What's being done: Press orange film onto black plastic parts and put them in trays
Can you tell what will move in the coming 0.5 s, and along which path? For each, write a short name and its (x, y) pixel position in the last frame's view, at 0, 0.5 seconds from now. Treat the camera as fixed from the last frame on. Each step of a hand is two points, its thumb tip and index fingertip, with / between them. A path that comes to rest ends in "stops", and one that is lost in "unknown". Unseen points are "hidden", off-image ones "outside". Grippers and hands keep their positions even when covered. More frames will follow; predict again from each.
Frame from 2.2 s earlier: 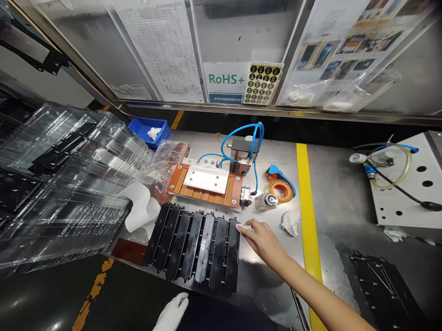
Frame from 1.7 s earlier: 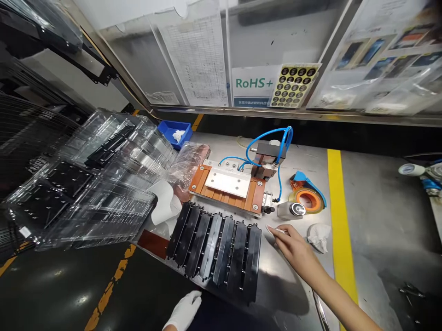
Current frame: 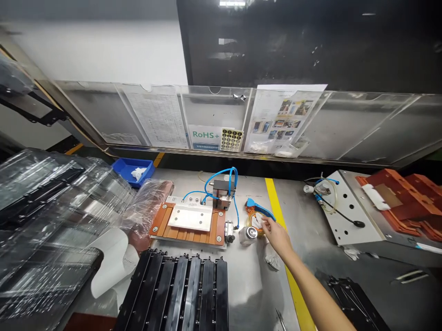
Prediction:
left hand: (169, 281)/(167, 281) (124, 299)/(122, 298)
right hand: (259, 223)/(262, 223) (245, 230)/(241, 226)

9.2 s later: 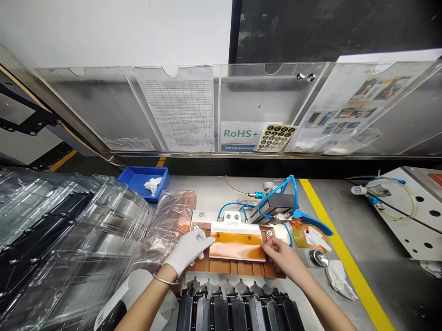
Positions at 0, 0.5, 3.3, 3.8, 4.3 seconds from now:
black plastic part: hidden hidden (233, 286) (237, 253) (239, 248)
left hand: (212, 238)/(203, 244) (213, 239)/(205, 248) (243, 299)/(229, 278) (241, 283)/(235, 268) (243, 277)/(248, 261)
right hand: (260, 243)/(270, 252) (290, 267)/(290, 268) unknown

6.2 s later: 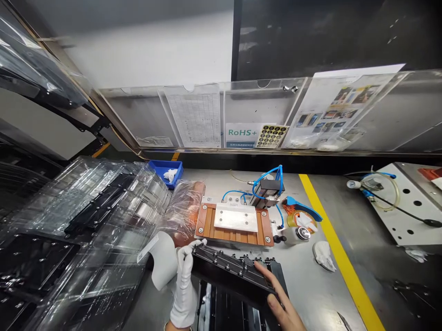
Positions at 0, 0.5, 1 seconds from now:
black plastic part: (231, 273) (241, 281) (237, 279)
right hand: (271, 291)/(256, 264) (274, 305)/(265, 276) (265, 290)/(258, 274)

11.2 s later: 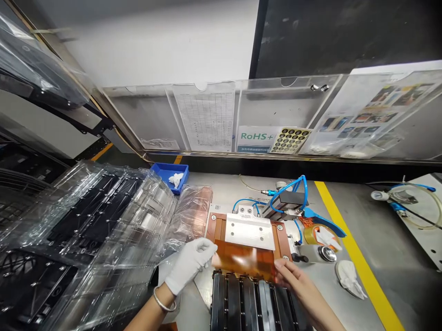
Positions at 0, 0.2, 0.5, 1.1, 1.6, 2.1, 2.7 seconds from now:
orange film sheet: (245, 261) (247, 248) (250, 236) (250, 235) (234, 231) (240, 234) (250, 235)
left hand: (216, 245)/(214, 254) (222, 236)/(219, 243) (227, 228)/(223, 232) (227, 226)/(223, 230) (212, 222)/(203, 226) (223, 226)/(224, 228) (230, 226)/(227, 232)
right hand: (275, 260)/(274, 271) (271, 247)/(272, 258) (271, 232)/(278, 245) (270, 230)/(277, 240) (282, 233)/(288, 245) (285, 243)/(281, 236) (288, 243)/(286, 245)

